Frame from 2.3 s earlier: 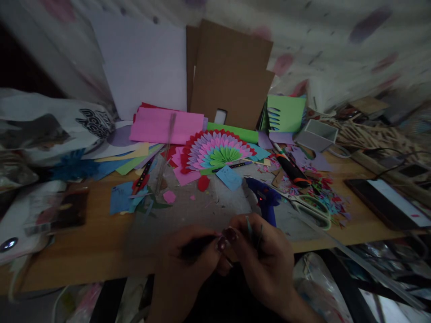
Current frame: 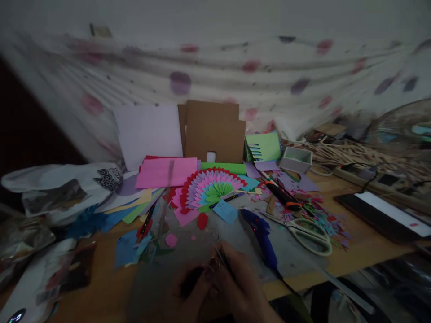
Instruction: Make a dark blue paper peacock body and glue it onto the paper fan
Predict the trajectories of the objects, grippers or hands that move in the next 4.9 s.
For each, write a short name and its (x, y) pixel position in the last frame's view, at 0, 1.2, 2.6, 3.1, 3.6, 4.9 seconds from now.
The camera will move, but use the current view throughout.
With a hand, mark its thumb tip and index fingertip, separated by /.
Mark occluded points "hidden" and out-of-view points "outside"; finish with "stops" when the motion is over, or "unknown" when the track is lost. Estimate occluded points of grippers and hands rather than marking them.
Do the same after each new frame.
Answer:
dark blue paper peacock body: (191, 280) hidden (203, 256) (193, 259) (181, 262) (177, 264)
light blue tweezers: (224, 257) hidden hidden (246, 252) hidden hidden
left hand: (211, 264)/(207, 270) (216, 255)/(224, 261) (159, 279)/(169, 305) (193, 250)/(190, 247) (193, 256)/(189, 254) (175, 258)/(173, 255)
right hand: (210, 264)/(211, 269) (229, 262)/(230, 292) unknown

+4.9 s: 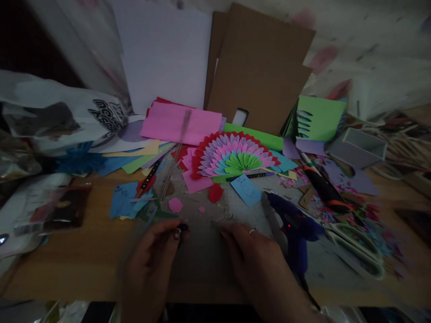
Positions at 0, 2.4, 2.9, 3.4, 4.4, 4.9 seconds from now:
dark blue paper peacock body: (178, 235) hidden hidden (222, 228) hidden hidden
right hand: (229, 234)/(221, 240) (301, 192)/(295, 193) (300, 192)/(293, 192) (297, 190)/(291, 191) (300, 193)/(293, 193) (302, 194)/(295, 197)

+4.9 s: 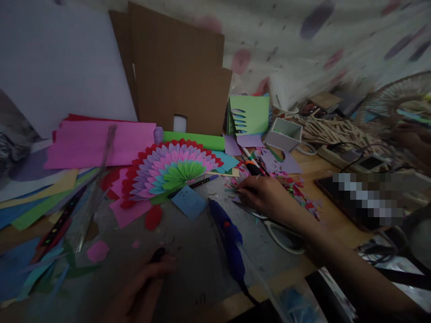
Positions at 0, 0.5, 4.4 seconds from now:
dark blue paper peacock body: hidden (155, 256) (173, 250)
light blue tweezers: (237, 189) (239, 206) (256, 218)
right hand: (241, 191)/(237, 194) (243, 207)/(245, 210) (215, 261)/(200, 293)

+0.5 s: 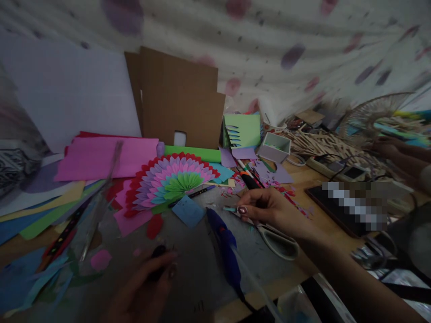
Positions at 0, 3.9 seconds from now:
dark blue paper peacock body: (157, 259) (176, 245)
light blue tweezers: (232, 211) (240, 215)
left hand: (172, 264)/(172, 255) (197, 250)/(204, 233)
right hand: (235, 211)/(238, 215) (210, 249)/(198, 269)

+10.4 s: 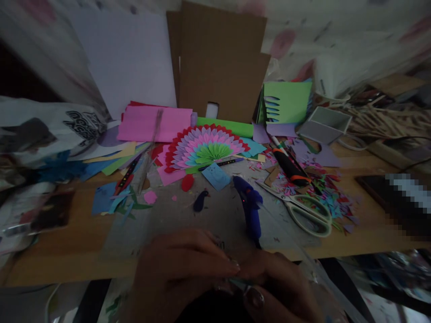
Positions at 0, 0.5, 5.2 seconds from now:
light blue tweezers: hidden (247, 289) outside
blue hot glue gun: (249, 205) (249, 205) (346, 188)
left hand: (228, 274)/(244, 273) (244, 278)/(260, 276) (269, 191)/(263, 186)

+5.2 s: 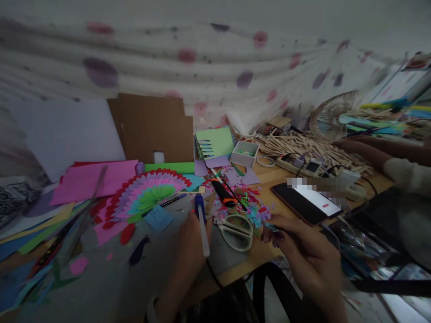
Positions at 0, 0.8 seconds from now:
blue hot glue gun: (200, 211) (104, 294)
left hand: (203, 218)/(202, 215) (137, 250)/(135, 247)

